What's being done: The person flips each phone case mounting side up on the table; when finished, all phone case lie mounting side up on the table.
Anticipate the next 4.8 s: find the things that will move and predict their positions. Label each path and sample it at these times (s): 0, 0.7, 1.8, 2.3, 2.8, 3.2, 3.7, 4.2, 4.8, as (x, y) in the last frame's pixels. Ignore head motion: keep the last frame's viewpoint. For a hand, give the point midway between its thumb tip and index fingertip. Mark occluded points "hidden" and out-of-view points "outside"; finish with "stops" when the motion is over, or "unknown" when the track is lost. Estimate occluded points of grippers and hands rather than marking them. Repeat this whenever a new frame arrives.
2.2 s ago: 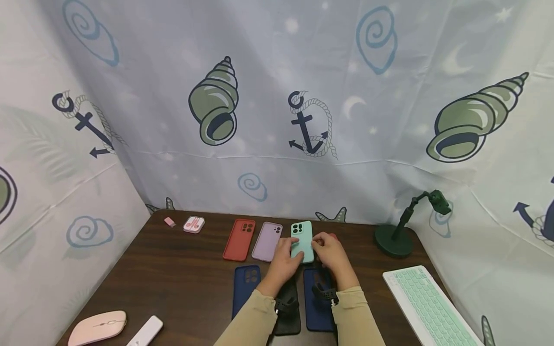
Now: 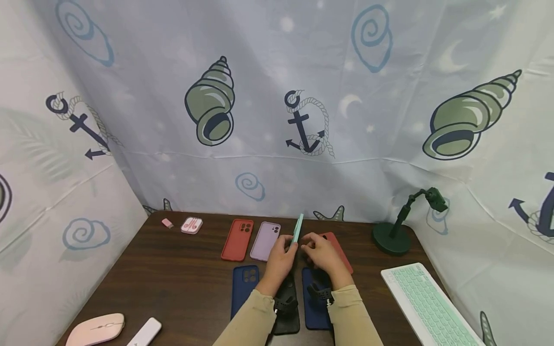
left hand: (288, 239) (286, 238) (287, 247) (294, 245) (321, 246) (324, 253) (326, 257) (327, 258) (334, 257)
right hand: (295, 243) (292, 246) (301, 244) (311, 237) (340, 239) (344, 248) stops

